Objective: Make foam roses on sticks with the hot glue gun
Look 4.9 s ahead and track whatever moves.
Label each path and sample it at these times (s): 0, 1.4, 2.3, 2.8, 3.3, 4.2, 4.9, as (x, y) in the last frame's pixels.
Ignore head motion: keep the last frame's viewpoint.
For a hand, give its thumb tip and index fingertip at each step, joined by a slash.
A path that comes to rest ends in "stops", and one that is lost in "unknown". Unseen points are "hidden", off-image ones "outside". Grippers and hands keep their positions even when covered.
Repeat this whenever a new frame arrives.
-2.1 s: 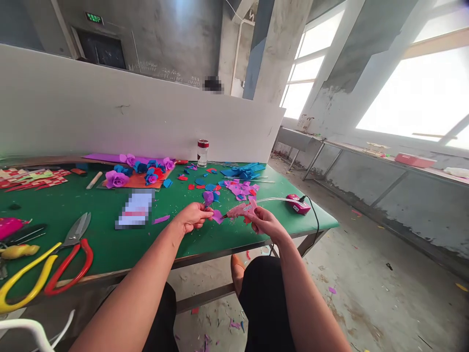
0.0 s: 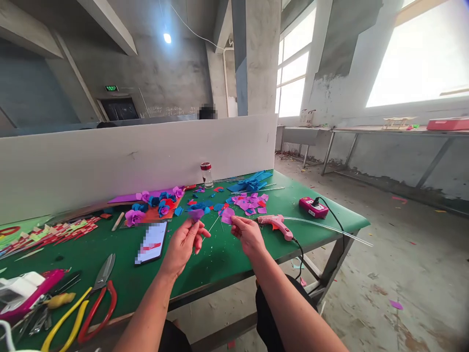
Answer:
blue and purple foam rose on a stick: (196, 213) (201, 223) (215, 216) (215, 215) (216, 218) (216, 220) (210, 216)
purple foam petal: (228, 216) (222, 213) (223, 208) (224, 209) (223, 210) hidden (209, 216)
left hand: (203, 222)/(203, 226) (213, 234)/(214, 243) (223, 230)/(224, 237) (222, 230)/(224, 238) (220, 230)/(220, 241) (220, 230)/(220, 244) (220, 226)/(221, 237)
right hand: (231, 216)/(233, 219) (227, 214)/(223, 219) (227, 212)/(220, 216) (227, 216)/(220, 218) (228, 224)/(220, 222) (225, 229)/(220, 223) (213, 227)/(214, 219)

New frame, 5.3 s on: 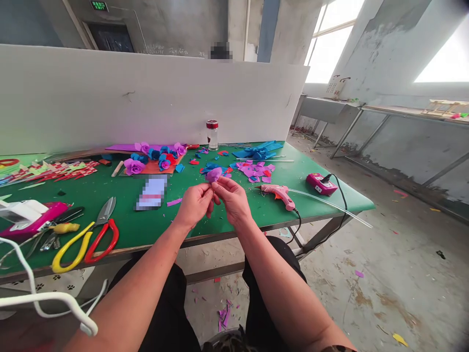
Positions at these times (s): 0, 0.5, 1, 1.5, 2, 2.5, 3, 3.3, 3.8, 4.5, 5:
blue and purple foam rose on a stick: (213, 173) (213, 171) (210, 172) (211, 172) (209, 170) (200, 168) (197, 167) (198, 167) (221, 158) (201, 173) (192, 170)
purple foam petal: (215, 175) (218, 172) (215, 174) (216, 174) (214, 173) (200, 169) (196, 167) (197, 169) hidden hidden hidden
left hand: (219, 188)/(218, 200) (209, 180)/(208, 181) (209, 180)/(208, 180) (210, 180)/(206, 179) (214, 184)/(214, 178) (204, 176)/(203, 175) (200, 174)/(206, 174) (202, 174)/(204, 174) (212, 182)/(211, 177) (214, 184)/(207, 184) (212, 180)/(207, 181)
right hand: (213, 184)/(215, 179) (214, 182)/(218, 180) (211, 183)/(214, 182) (213, 184)/(215, 181) (213, 183)/(216, 178) (205, 183)/(210, 172) (209, 182)/(206, 170) (210, 182)/(205, 168) (224, 176)/(226, 173) (212, 183)/(220, 180) (245, 181)/(245, 181)

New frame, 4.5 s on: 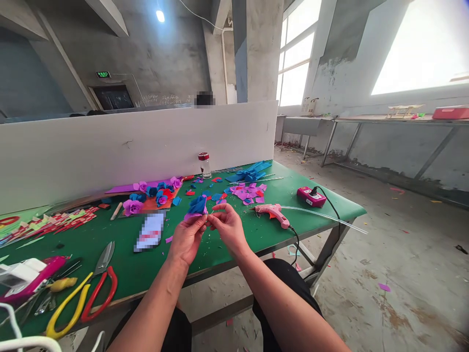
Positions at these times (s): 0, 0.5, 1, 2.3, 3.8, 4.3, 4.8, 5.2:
pink hot glue gun: (273, 211) (273, 211) (271, 210) (238, 213) stops
right hand: (207, 215)/(215, 211) (237, 208)/(238, 208) (271, 212)/(280, 224) (243, 226)/(250, 225) (243, 226)/(249, 224) (243, 225)/(251, 226) (243, 225)/(245, 222) (243, 225)/(246, 224)

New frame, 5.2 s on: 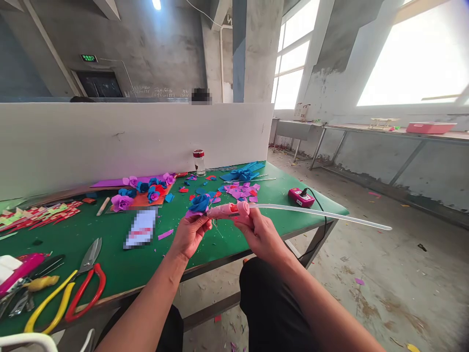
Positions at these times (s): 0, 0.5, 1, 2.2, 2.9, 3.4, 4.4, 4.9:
pink hot glue gun: (232, 210) (235, 209) (235, 208) (243, 204) (246, 182) (260, 191) (263, 210) (263, 210)
left hand: (211, 216)/(208, 215) (211, 216)/(209, 215) (211, 216)/(208, 216) (210, 214)/(205, 216) (214, 217)/(211, 218) (217, 218)/(213, 219) (203, 212)/(198, 213) (212, 216)/(206, 219)
right hand: (240, 222)/(243, 221) (241, 221)/(245, 221) (240, 222)/(245, 222) (249, 208)/(249, 216) (247, 184)/(253, 193) (260, 192)/(267, 197) (199, 215)/(203, 206) (198, 218)/(204, 212)

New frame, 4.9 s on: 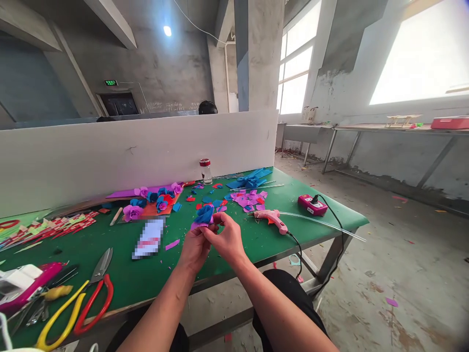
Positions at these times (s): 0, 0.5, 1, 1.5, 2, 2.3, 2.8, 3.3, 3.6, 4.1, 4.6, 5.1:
blue and purple foam rose on a stick: (204, 215) (204, 217) (205, 216) (207, 216) (205, 215) (201, 214) (204, 216) (208, 215) (222, 206) (213, 213) (214, 215) (223, 210)
left hand: (217, 227)/(212, 229) (217, 227)/(212, 227) (215, 226)/(213, 224) (214, 226)/(214, 226) (215, 226)/(213, 225) (211, 225)/(207, 226) (213, 228)/(210, 226) (215, 227)/(213, 227) (212, 227)/(205, 222) (204, 226)/(209, 223) (205, 227)/(209, 226) (193, 220)/(193, 219)
right hand: (204, 228)/(209, 222) (207, 229)/(210, 225) (209, 228)/(211, 224) (210, 227)/(211, 224) (218, 221)/(216, 219) (230, 210)/(231, 223) (204, 225)/(206, 225) (208, 228)/(207, 228) (218, 221)/(219, 222) (213, 227)/(215, 229) (215, 228)/(218, 230) (224, 219)/(222, 221)

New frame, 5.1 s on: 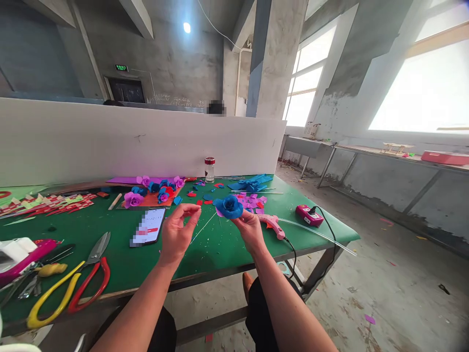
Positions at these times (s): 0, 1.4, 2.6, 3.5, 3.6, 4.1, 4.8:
blue and purple foam rose on a stick: (229, 207) (224, 211) (220, 207) stops
left hand: (202, 212)/(202, 211) (211, 218)/(211, 217) (214, 218)/(213, 222) (222, 219)/(219, 222) stops
right hand: (229, 215)/(227, 217) (227, 216)/(225, 221) (238, 206)/(231, 216) (239, 207)/(229, 215) (239, 205)/(230, 215) (236, 210)/(232, 216) (237, 205)/(229, 216)

